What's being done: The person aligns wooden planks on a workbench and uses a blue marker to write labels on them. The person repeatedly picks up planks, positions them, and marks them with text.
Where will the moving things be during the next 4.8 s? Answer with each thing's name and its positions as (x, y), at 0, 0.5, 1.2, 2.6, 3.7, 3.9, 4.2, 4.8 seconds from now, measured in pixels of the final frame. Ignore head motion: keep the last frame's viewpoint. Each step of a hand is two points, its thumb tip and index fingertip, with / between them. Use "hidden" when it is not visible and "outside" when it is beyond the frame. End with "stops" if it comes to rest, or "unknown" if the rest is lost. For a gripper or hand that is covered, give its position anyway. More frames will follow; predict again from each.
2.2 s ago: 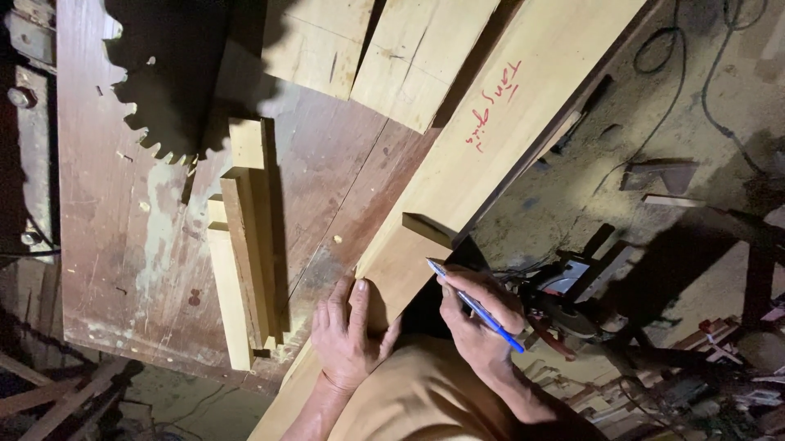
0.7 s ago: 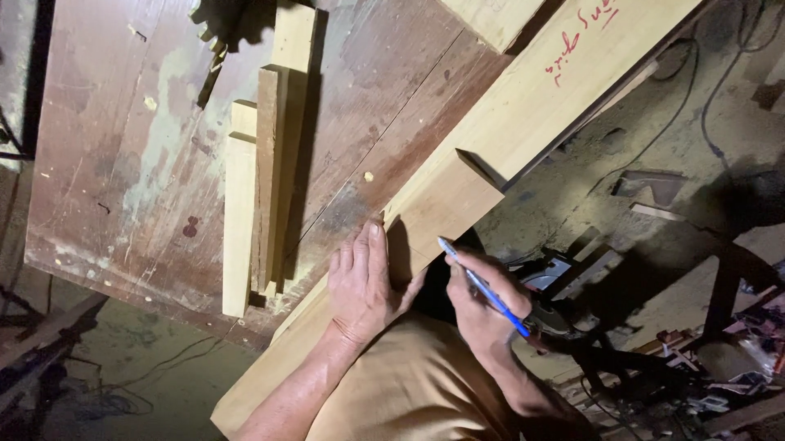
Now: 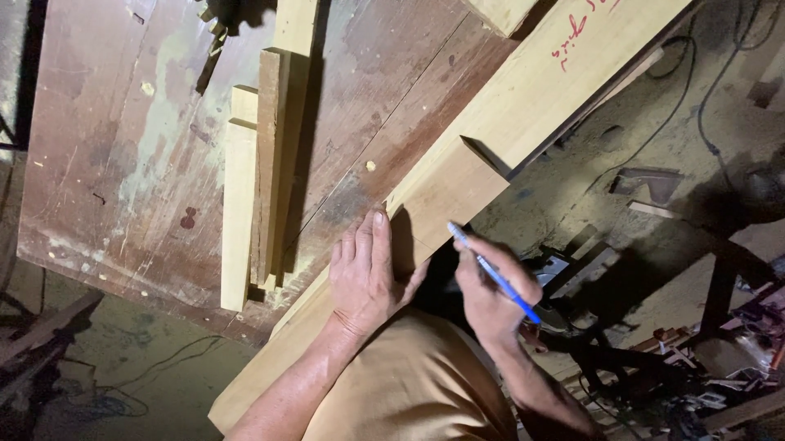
blue marker pen: (494, 273) (472, 291) (540, 238) (614, 331) (739, 19) (748, 23) (739, 40) (732, 23)
tan plank with angled end: (358, 288) (360, 288) (360, 286) (323, 335) stops
short pale wood strip: (238, 217) (238, 217) (238, 217) (246, 223) (535, 140) (543, 130) (539, 137) (541, 130)
left hand: (426, 261)/(383, 215) (428, 261)/(386, 214) (429, 260)/(388, 213) (273, 295)/(217, 261) (413, 249)/(414, 237) (426, 254)/(413, 229) (419, 249)/(410, 230) (425, 251)/(427, 240)
right hand: (467, 252)/(467, 245) (439, 271)/(440, 265) (507, 212)/(513, 201) (600, 303)/(605, 275) outside outside (680, 3)/outside outside

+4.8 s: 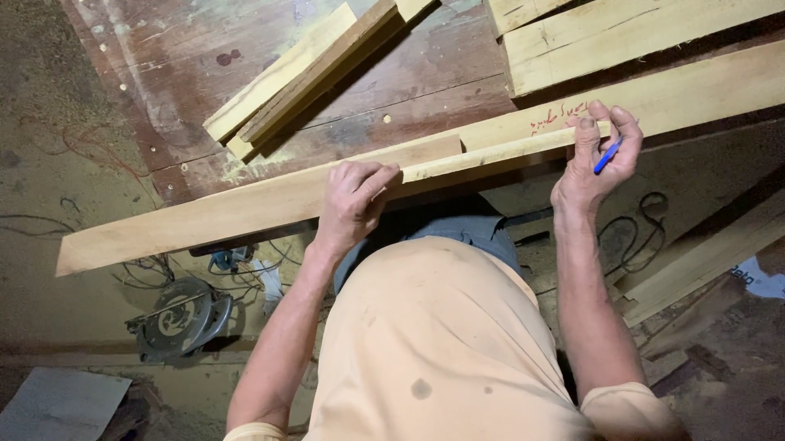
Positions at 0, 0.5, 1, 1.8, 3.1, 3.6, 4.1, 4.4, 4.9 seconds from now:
blue marker pen: (611, 152) (612, 152) (612, 154) (612, 154) (681, 158) (453, 140) (424, 149) (437, 146) (471, 139)
short pale wood strip: (500, 152) (503, 153) (502, 154) (499, 154) (498, 151) (489, 148) (476, 140) stops
left hand: (384, 187)/(397, 169) (390, 183)/(402, 175) (390, 183)/(401, 176) (389, 184)/(400, 177) (383, 177)/(397, 173) (385, 181)/(398, 177) (378, 178)/(394, 173) stops
right hand: (594, 116)/(622, 112) (593, 117)/(621, 113) (593, 120)/(621, 116) (594, 122)/(623, 115) (684, 130)/(695, 105) (424, 145)/(419, 140) (406, 158)/(406, 158) (415, 153)/(415, 158) (448, 148)/(441, 151)

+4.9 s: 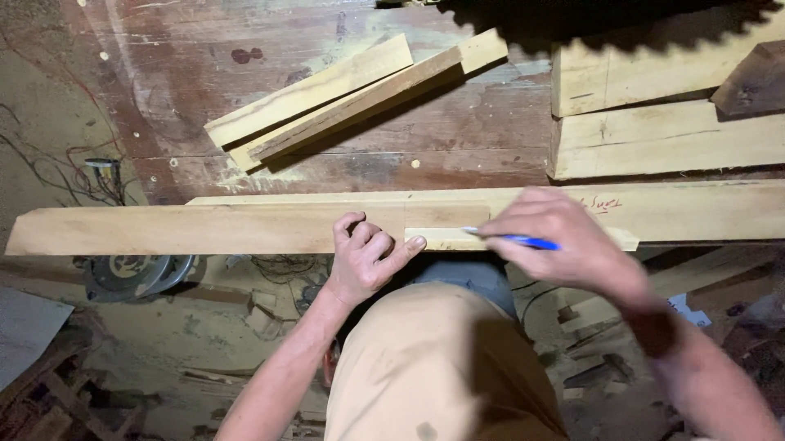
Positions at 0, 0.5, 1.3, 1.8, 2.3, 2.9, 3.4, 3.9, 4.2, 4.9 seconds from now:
blue marker pen: (513, 239) (499, 237) (652, 254) (619, 356) (412, 343) (543, 353) (503, 379) (539, 412) (559, 435) (574, 376)
tan plank with angled end: (250, 229) (250, 229) (250, 229) (252, 225) (248, 219) (248, 219) (268, 223) (307, 226) (298, 225) (245, 240)
short pale wood strip: (520, 239) (523, 238) (549, 206) (580, 286) (402, 314) (407, 151) (394, 167) stops
left hand: (400, 238)/(422, 242) (403, 237)/(423, 242) (370, 243)/(352, 258) (335, 264)/(309, 209) (337, 304)/(339, 286) (335, 181)/(334, 165) (345, 273)/(355, 219) (370, 266)/(378, 229) (349, 261)/(368, 230) (320, 247)/(344, 203)
right hand: (486, 243)/(477, 239) (475, 242)/(471, 241) (618, 240)/(623, 231) (591, 336)/(608, 334) (390, 328)/(393, 333) (536, 335)/(536, 323) (495, 356)/(501, 352) (533, 392)/(541, 389) (557, 416)/(563, 412) (568, 356)/(574, 350)

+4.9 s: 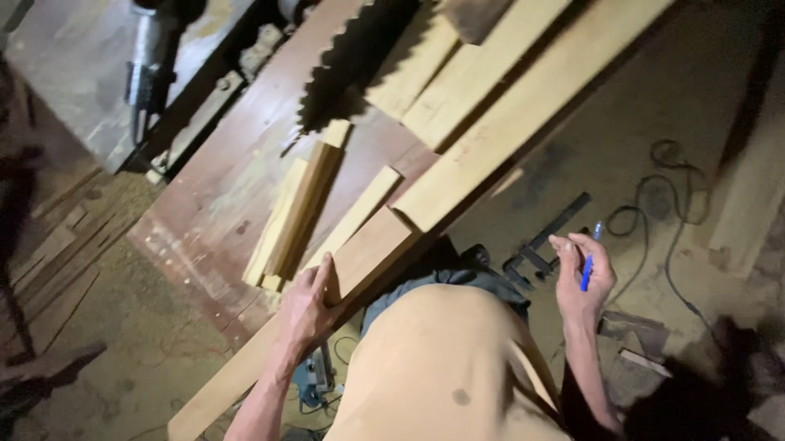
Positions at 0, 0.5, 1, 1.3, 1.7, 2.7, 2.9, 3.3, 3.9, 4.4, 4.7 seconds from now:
blue marker pen: (590, 257) (571, 241) (624, 279) (621, 269) (600, 241) outside outside outside hidden hidden hidden
tan plank with angled end: (292, 325) (206, 211) (230, 199) (181, 169) (226, 186) outside outside outside hidden hidden hidden
brown streaked plank with angled end: (478, 15) (478, 15) (478, 15) (478, 15) (478, 15) outside outside outside outside outside outside
left hand: (341, 300)/(328, 255) (236, 177)/(186, 130) (301, 156)/(263, 99) (228, 123)/(176, 83) (278, 146)/(243, 97) (478, 16)/outside (540, 13)/outside (746, 39)/outside outside outside outside
right hand: (569, 246)/(568, 238) (547, 230)/(549, 222) (606, 260)/(610, 256) (602, 250)/(603, 247) (574, 227)/(578, 220) outside outside outside outside outside outside

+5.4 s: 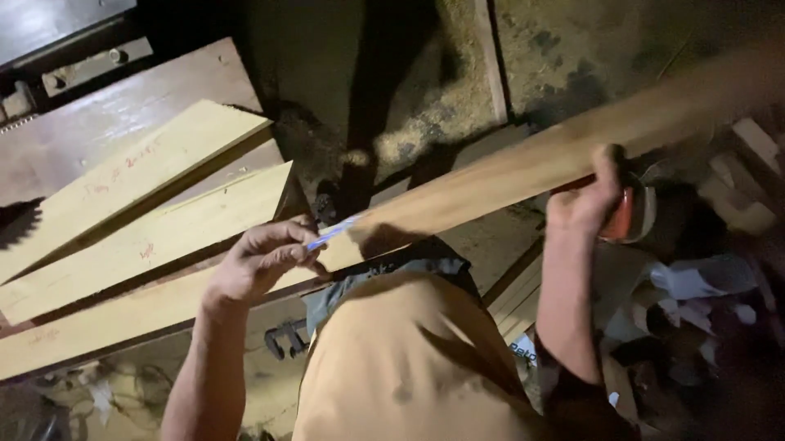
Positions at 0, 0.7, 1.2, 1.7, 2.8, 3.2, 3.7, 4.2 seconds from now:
blue marker pen: (331, 233) (298, 228) (271, 226) (268, 228) (279, 242) (280, 244) (296, 250) hidden
brown streaked plank with angled end: (577, 149) (565, 153) (548, 154) (541, 154) (549, 158) (552, 158) (550, 157) (566, 124)
left hand: (309, 256)/(322, 254) (287, 251)/(295, 249) (272, 246)/(277, 240) (256, 237)/(258, 232) (264, 226)/(269, 230) (270, 229)/(271, 223) (295, 243)/(299, 237) (352, 211)/(356, 167)
right hand: (610, 145)/(612, 142) (613, 144)/(613, 139) (588, 142)/(596, 143) (595, 164)/(593, 139) (577, 190)/(595, 158) (598, 179)/(594, 156) (572, 142)/(581, 149) (574, 122)/(576, 127)

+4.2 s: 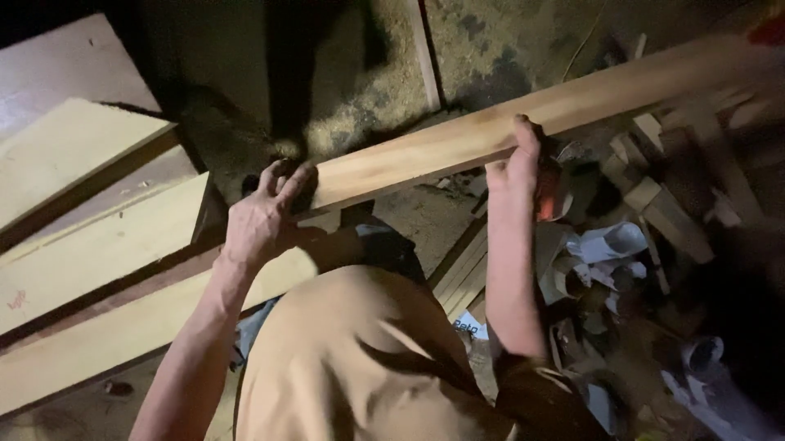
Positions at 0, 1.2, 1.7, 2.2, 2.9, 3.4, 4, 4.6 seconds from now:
blue marker pen: hidden (286, 200) (293, 199) (319, 283) hidden hidden hidden (164, 405)
brown streaked plank with angled end: (521, 123) (497, 142) (501, 147) (504, 181) (531, 186) (524, 186) (430, 170) (312, 238)
left hand: (298, 223)/(299, 173) (303, 210)/(315, 192) (313, 223)/(319, 203) (305, 265)/(305, 267) (291, 272)/(292, 270) (273, 263)/(292, 260) (218, 314)/(171, 272) (192, 403)/(146, 383)
right hand: (521, 116)/(522, 121) (542, 119)/(536, 107) (575, 130)/(545, 100) (552, 141)/(551, 149) (556, 136)/(555, 146) (541, 136)/(544, 142) (531, 103)/(483, 116) (327, 201)/(283, 209)

